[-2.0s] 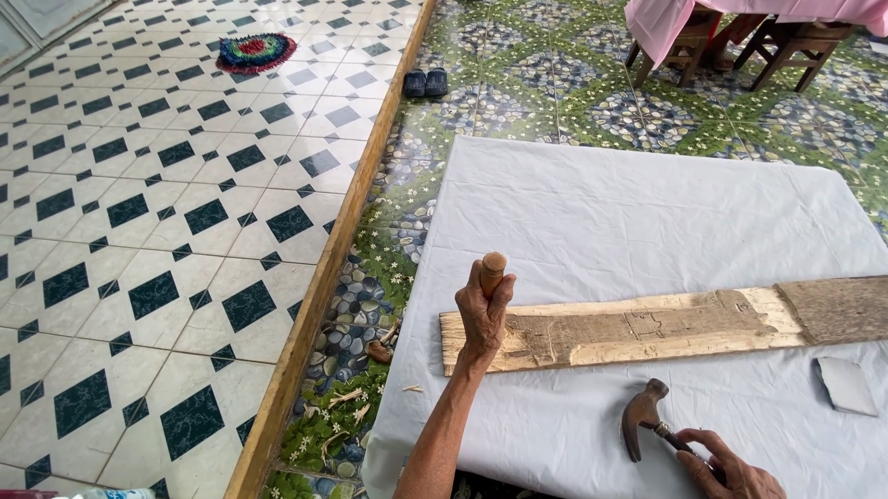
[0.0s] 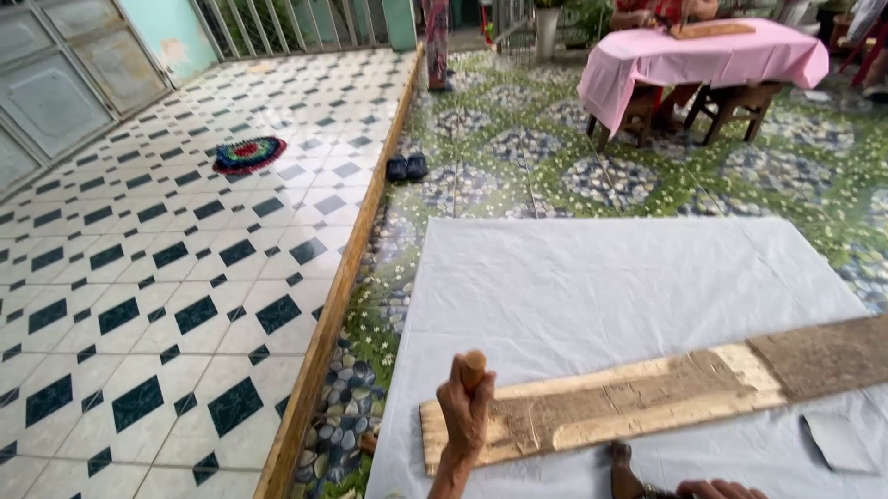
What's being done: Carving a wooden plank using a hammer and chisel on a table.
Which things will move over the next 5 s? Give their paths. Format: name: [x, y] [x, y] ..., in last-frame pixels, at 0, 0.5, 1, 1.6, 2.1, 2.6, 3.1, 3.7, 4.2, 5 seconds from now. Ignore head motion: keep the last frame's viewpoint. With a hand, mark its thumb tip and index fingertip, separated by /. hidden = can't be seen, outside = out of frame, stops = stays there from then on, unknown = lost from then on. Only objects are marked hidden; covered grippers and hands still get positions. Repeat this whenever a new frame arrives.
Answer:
wooden-handled chisel: [472, 377] [462, 385] [448, 389] stops
left hand: [490, 375]/[476, 384] [480, 383]/[469, 387] [464, 381]/[459, 394] stops

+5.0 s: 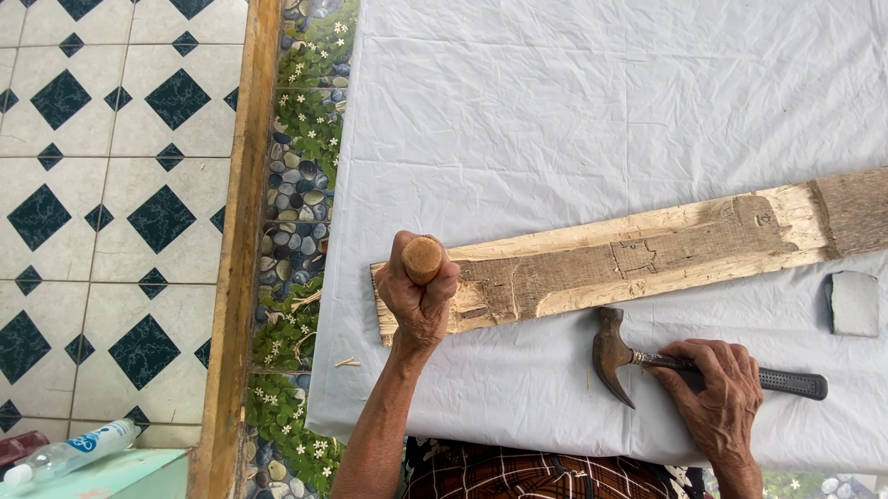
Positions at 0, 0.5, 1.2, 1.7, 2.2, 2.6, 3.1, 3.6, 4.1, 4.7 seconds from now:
left hand: [452, 263]/[435, 268] [443, 261]/[431, 267] [444, 257]/[430, 265] [454, 258]/[438, 268] [446, 255]/[435, 263] [440, 253]/[432, 253] [441, 253]/[434, 252] [441, 253]/[433, 249] [443, 250]/[437, 248] [444, 253]/[438, 253]
right hand: [656, 367]/[668, 353] [655, 366]/[668, 353] [657, 366]/[669, 351] [654, 370]/[668, 354] [647, 365]/[658, 352] [650, 360]/[663, 350] [646, 359]/[660, 347] [647, 358]/[661, 347] [685, 341]/[705, 313] [700, 338]/[698, 323]

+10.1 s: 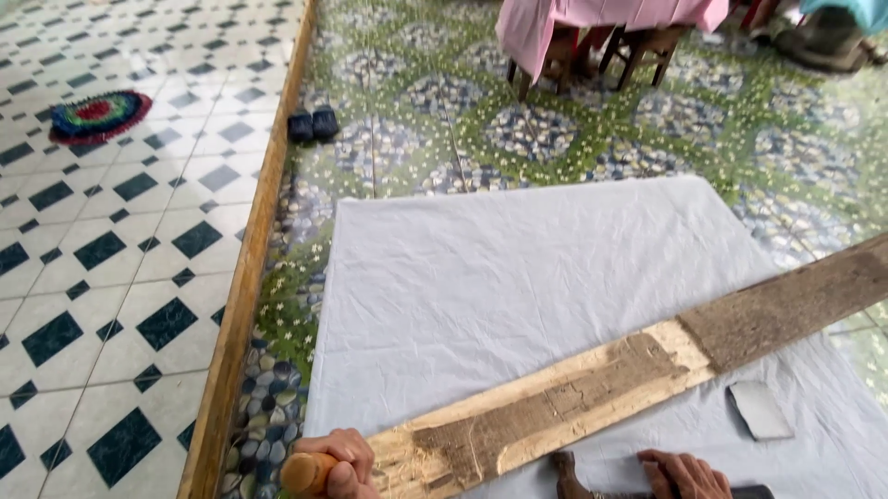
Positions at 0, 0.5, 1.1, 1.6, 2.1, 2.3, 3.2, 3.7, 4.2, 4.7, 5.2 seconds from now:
wooden-handled chisel: [322, 470] [362, 435] [370, 435] [349, 437] [331, 422] [335, 422] [346, 437] [384, 423] [353, 425] [349, 423] [357, 423]
left hand: [349, 457]/[348, 454] [387, 424]/[388, 439] [398, 424]/[393, 429] [372, 422]/[373, 453] [320, 437]/[350, 414] [329, 432]/[355, 415] [354, 446]/[366, 423] [387, 430]/[401, 415] [344, 436]/[371, 414] [345, 433]/[363, 409] [358, 433]/[370, 409]

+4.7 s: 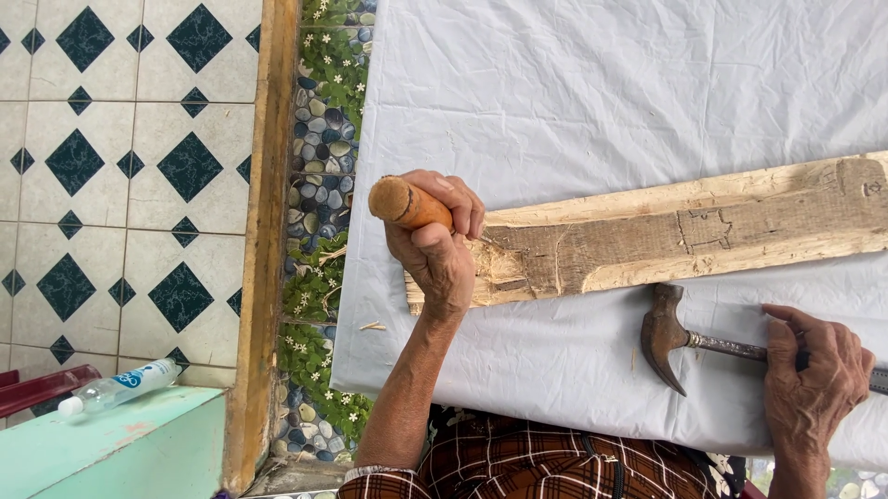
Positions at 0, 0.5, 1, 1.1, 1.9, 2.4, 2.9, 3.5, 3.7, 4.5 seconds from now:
wooden-handled chisel: [430, 216] [442, 217] [500, 213] [523, 193] [491, 145] [588, 154] [557, 122] [559, 167] [570, 146] [478, 147]
left hand: [428, 235]/[449, 197] [446, 238]/[458, 198] [517, 223]/[518, 198] [537, 207]/[533, 191] [504, 125]/[510, 158] [611, 156]/[597, 168] [572, 110]/[565, 145] [570, 173]/[559, 175] [587, 154]/[578, 164] [485, 149]/[503, 163]

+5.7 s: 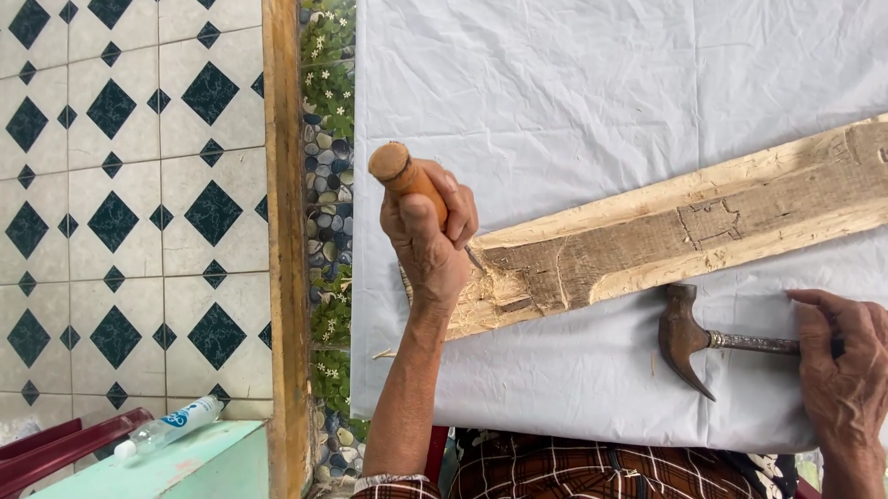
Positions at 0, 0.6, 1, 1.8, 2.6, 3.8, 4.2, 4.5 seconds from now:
wooden-handled chisel: [427, 207] [459, 157] [501, 169] [540, 183] [517, 185] [401, 194] [385, 205] [389, 202]
left hand: [419, 199]/[450, 197] [476, 133]/[479, 146] [521, 164]/[508, 170] [541, 191]/[556, 205] [535, 186]/[533, 168] [367, 158]/[394, 148] [354, 176]/[368, 164] [351, 169]/[372, 157]

